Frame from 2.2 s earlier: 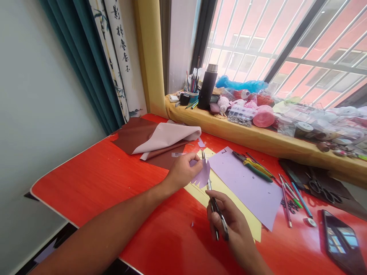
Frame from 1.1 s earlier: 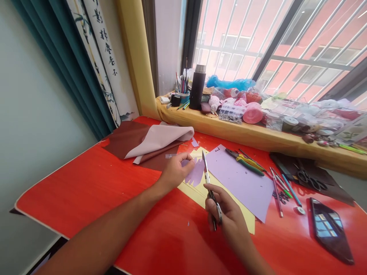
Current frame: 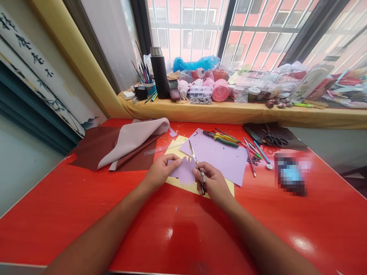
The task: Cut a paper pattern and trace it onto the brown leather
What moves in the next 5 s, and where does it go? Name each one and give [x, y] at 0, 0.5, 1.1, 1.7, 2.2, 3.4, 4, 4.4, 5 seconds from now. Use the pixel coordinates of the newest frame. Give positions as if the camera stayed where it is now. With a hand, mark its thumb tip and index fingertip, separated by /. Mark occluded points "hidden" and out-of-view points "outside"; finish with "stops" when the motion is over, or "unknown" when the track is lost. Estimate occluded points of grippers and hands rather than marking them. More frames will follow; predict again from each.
small purple paper cutout: [185, 170] [185, 170] [182, 163] [185, 172] [190, 165] [167, 143] [152, 137] [156, 139] [161, 143]
silver-bladed scissors: [198, 167] [200, 166] [197, 172] [200, 169] [202, 174] [188, 174] [177, 179] stops
left hand: [185, 159]/[179, 166] [187, 163]/[182, 166] [187, 163]/[183, 164] [190, 169]/[191, 167] [188, 166]/[183, 171] [166, 144]/[163, 151] [149, 136]/[146, 145] [153, 139]/[150, 148] [157, 142]/[155, 150]
right hand: [192, 169]/[195, 173] [194, 166]/[197, 170] [191, 170]/[192, 175] [193, 168]/[192, 171] [192, 170]/[195, 176] [183, 180]/[183, 180] [178, 193]/[176, 178] stops

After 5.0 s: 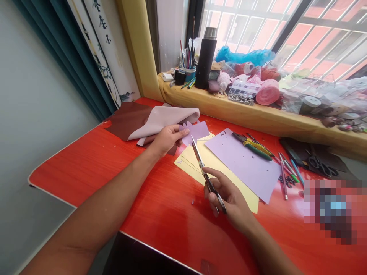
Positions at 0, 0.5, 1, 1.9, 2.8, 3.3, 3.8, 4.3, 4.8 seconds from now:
small purple paper cutout: [194, 132] [197, 133] [198, 133] [200, 135] [200, 137] stops
left hand: [191, 130]/[185, 137] [195, 131]/[189, 136] [195, 132]/[191, 134] [197, 134]/[193, 135] stops

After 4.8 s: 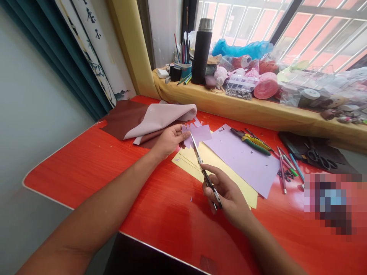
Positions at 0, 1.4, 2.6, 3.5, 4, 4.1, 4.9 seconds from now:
small purple paper cutout: [197, 135] [190, 127] [195, 132] stops
left hand: [195, 131]/[191, 133] [187, 123]/[181, 130] [190, 122]/[184, 131] stops

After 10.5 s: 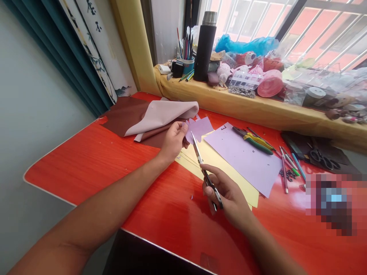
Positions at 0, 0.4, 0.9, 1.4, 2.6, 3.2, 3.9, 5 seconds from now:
small purple paper cutout: [198, 128] [198, 130] [196, 127] [192, 125] [190, 126] [209, 140] [220, 159] [221, 156]
silver-bladed scissors: [204, 170] [204, 169] [203, 170] [203, 171] [209, 167] [221, 168] [231, 170] [231, 169]
left hand: [191, 121]/[187, 129] [193, 124]/[188, 130] [189, 123]/[186, 127] [187, 119]/[183, 126] [184, 121]/[181, 124] [203, 136]/[196, 137] [215, 147]/[207, 154] [218, 151]/[207, 154]
right hand: [204, 184]/[199, 167] [205, 183]/[199, 167] [203, 184]/[197, 169] [203, 186]/[198, 169] [207, 178]/[203, 165] [216, 166]/[210, 163] [224, 162]/[226, 174] [225, 161]/[225, 172]

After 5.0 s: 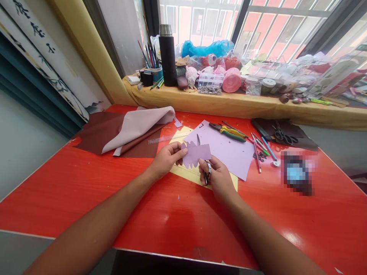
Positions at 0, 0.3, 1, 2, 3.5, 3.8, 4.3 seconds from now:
small purple paper cutout: [196, 154] [194, 154] [192, 153] [188, 163] [156, 135] [158, 136] [160, 138]
silver-bladed scissors: [206, 163] [206, 164] [200, 172] [201, 163] [182, 169] stops
left hand: [191, 150]/[184, 155] [190, 149]/[183, 154] [187, 149]/[183, 150] [189, 155]/[189, 147] [155, 127]/[152, 136] [159, 129]/[153, 138] [161, 131]/[157, 139]
right hand: [198, 158]/[202, 167] [197, 158]/[202, 167] [189, 166]/[192, 171] [193, 162]/[197, 168] [182, 182]/[179, 166] stops

